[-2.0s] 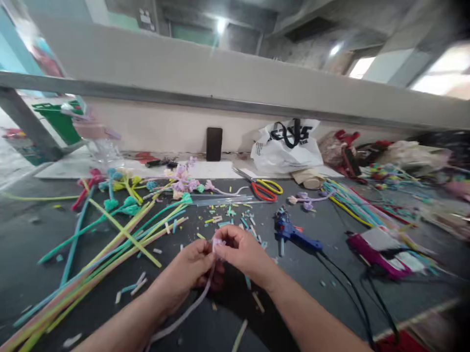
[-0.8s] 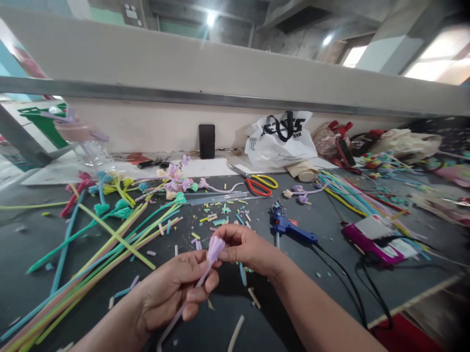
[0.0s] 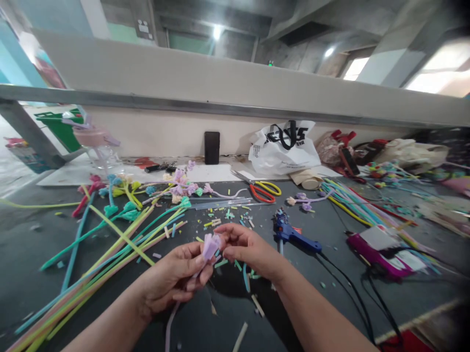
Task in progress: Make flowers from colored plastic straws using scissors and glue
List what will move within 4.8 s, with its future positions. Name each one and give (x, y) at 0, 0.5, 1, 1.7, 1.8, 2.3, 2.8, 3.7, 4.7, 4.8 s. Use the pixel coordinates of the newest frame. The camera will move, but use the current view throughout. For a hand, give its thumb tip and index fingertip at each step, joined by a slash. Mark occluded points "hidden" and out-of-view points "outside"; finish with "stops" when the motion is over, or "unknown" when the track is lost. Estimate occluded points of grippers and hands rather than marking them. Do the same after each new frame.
blue hot glue gun: (295, 235) (295, 235) (289, 232) (279, 263) (276, 271) (249, 285) (246, 285) (244, 282) (242, 278) (242, 277)
left hand: (209, 259)/(211, 262) (203, 259)/(209, 268) (209, 246)/(205, 250) (213, 251)/(209, 252) stops
right hand: (226, 251)/(218, 233) (241, 224)/(236, 214) (307, 248)/(295, 229) unknown

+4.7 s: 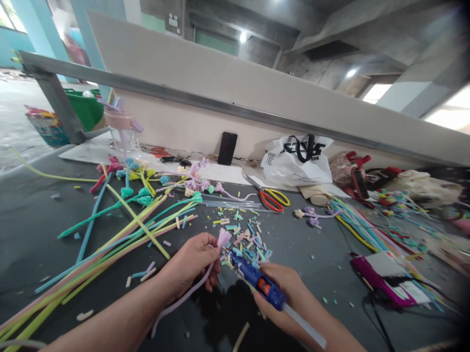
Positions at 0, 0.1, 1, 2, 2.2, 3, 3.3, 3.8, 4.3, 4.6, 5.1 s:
lilac straw flower with long stem: (218, 253) (218, 253) (210, 245) (216, 246) (217, 245) (221, 249) stops
blue hot glue gun: (258, 280) (258, 279) (301, 246) stops
left hand: (226, 248)/(221, 251) (225, 248)/(221, 252) (216, 237)/(212, 242) (220, 241)/(217, 245) (221, 241)/(217, 244) (226, 246)/(221, 247) (226, 247)/(222, 249) (228, 246)/(224, 248) (229, 248)/(223, 249) (229, 249)/(221, 251) (227, 247)/(221, 247)
right hand: (262, 288)/(264, 296) (262, 288)/(265, 296) (301, 255)/(302, 242) (232, 252)/(222, 251) (238, 238)/(230, 232) (231, 237)/(229, 239) (231, 236)/(230, 238) (229, 237)/(229, 240) (229, 239)/(230, 241) (229, 239)/(231, 239) (238, 229)/(234, 223)

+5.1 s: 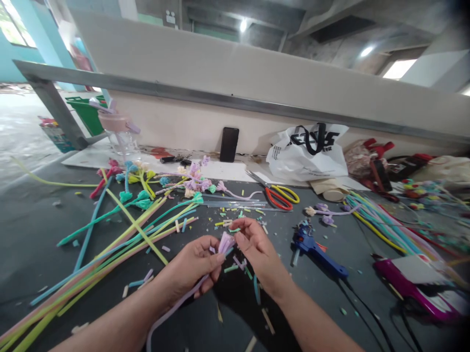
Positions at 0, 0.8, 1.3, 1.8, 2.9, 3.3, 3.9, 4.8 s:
lilac straw flower with long stem: (220, 254) (224, 259) (229, 266) (213, 257) (210, 240) (215, 247) (214, 247) (210, 252)
left hand: (227, 254)/(221, 253) (230, 257)/(227, 264) (223, 248)/(217, 238) (226, 255)/(225, 257) (213, 238)/(207, 242) (218, 244)/(218, 246) (219, 245)/(215, 245) (221, 255)/(217, 254)
right hand: (239, 234)/(234, 227) (227, 255)/(230, 248) (242, 249)/(243, 242) (226, 252)/(230, 248) (237, 234)/(236, 229) (230, 246)/(226, 242) (227, 251)/(227, 246) (225, 250)/(227, 249)

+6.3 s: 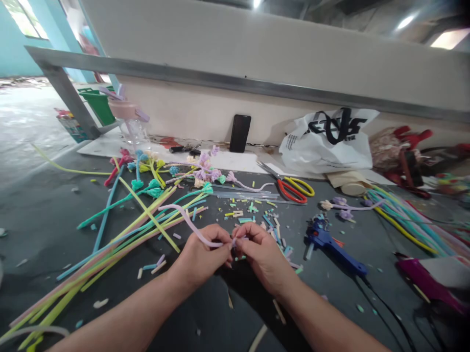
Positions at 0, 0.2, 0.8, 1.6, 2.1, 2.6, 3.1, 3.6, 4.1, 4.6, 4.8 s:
lilac straw flower with long stem: (222, 244) (228, 243) (231, 268) (232, 252) (231, 257) (230, 255) (233, 262) (234, 259) (234, 263) (236, 261) (237, 260)
left hand: (235, 246)/(231, 246) (240, 247)/(231, 230) (244, 258)/(238, 281) (238, 250)/(232, 265) (243, 247)/(234, 265) (238, 252)/(237, 266) (244, 256)/(241, 270) (241, 258)/(238, 274) (242, 259)/(243, 274) (247, 259)/(241, 275) (245, 257)/(240, 278)
right hand: (236, 242)/(239, 238) (246, 238)/(250, 235) (242, 259)/(242, 257) (243, 241)/(242, 241) (240, 243)/(240, 243) (240, 248)/(235, 233) (240, 253)/(239, 249) (239, 254)/(239, 251) (242, 262)/(235, 240) (239, 255)/(240, 248) (240, 257)/(240, 248)

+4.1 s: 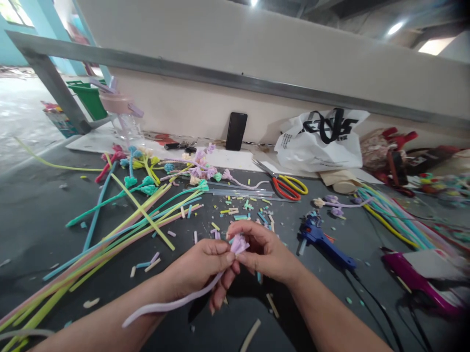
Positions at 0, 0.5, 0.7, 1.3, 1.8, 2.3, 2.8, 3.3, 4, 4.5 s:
lilac straw flower with long stem: (229, 259) (232, 257) (233, 256) (234, 259) (235, 254) (234, 250) (235, 254) (233, 252) (231, 245) (231, 253)
scissors with red and yellow handles: (282, 183) (282, 183) (282, 183) (282, 183) (282, 183) (282, 183) (282, 183) (282, 183) (279, 181) (332, 174)
left hand: (237, 255)/(238, 269) (242, 255)/(236, 271) (240, 252)/(235, 274) (239, 256)/(235, 271) (243, 252)/(234, 262) (241, 250)/(236, 259) (242, 254)/(234, 273) (239, 250)/(239, 261) (235, 241)/(236, 254) (235, 251)/(237, 266)
right hand: (237, 257)/(230, 236) (234, 251)/(235, 244) (235, 253)/(235, 245) (254, 239)/(232, 234) (247, 233)/(232, 233) (245, 230)/(230, 232) (244, 231)/(229, 235) (244, 229)/(230, 230) (283, 175)/(285, 173) (311, 173)/(298, 171)

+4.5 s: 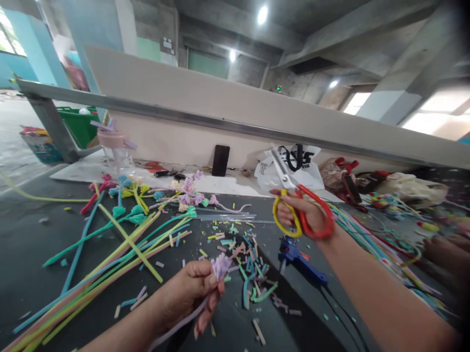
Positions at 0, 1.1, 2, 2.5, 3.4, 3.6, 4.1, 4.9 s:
lilac straw flower with long stem: (217, 277) (220, 298) (224, 303) (223, 308) (222, 317) (220, 317) (224, 304) (225, 300)
scissors with red and yellow handles: (295, 198) (258, 304) (258, 311) (259, 317) (258, 322) (257, 323) (264, 304) (267, 301)
left hand: (220, 275)/(222, 289) (225, 296)/(225, 315) (227, 304)/(226, 324) (226, 309)/(225, 332) (229, 338)/outside (230, 337)/outside (232, 310)/(229, 328) (233, 296)/(230, 315)
right hand: (279, 200)/(270, 197) (270, 345)/(258, 306) outside/(257, 309) outside/(265, 330) (275, 339)/(257, 321) (269, 341)/(258, 325) (273, 323)/(261, 300) (268, 301)/(263, 290)

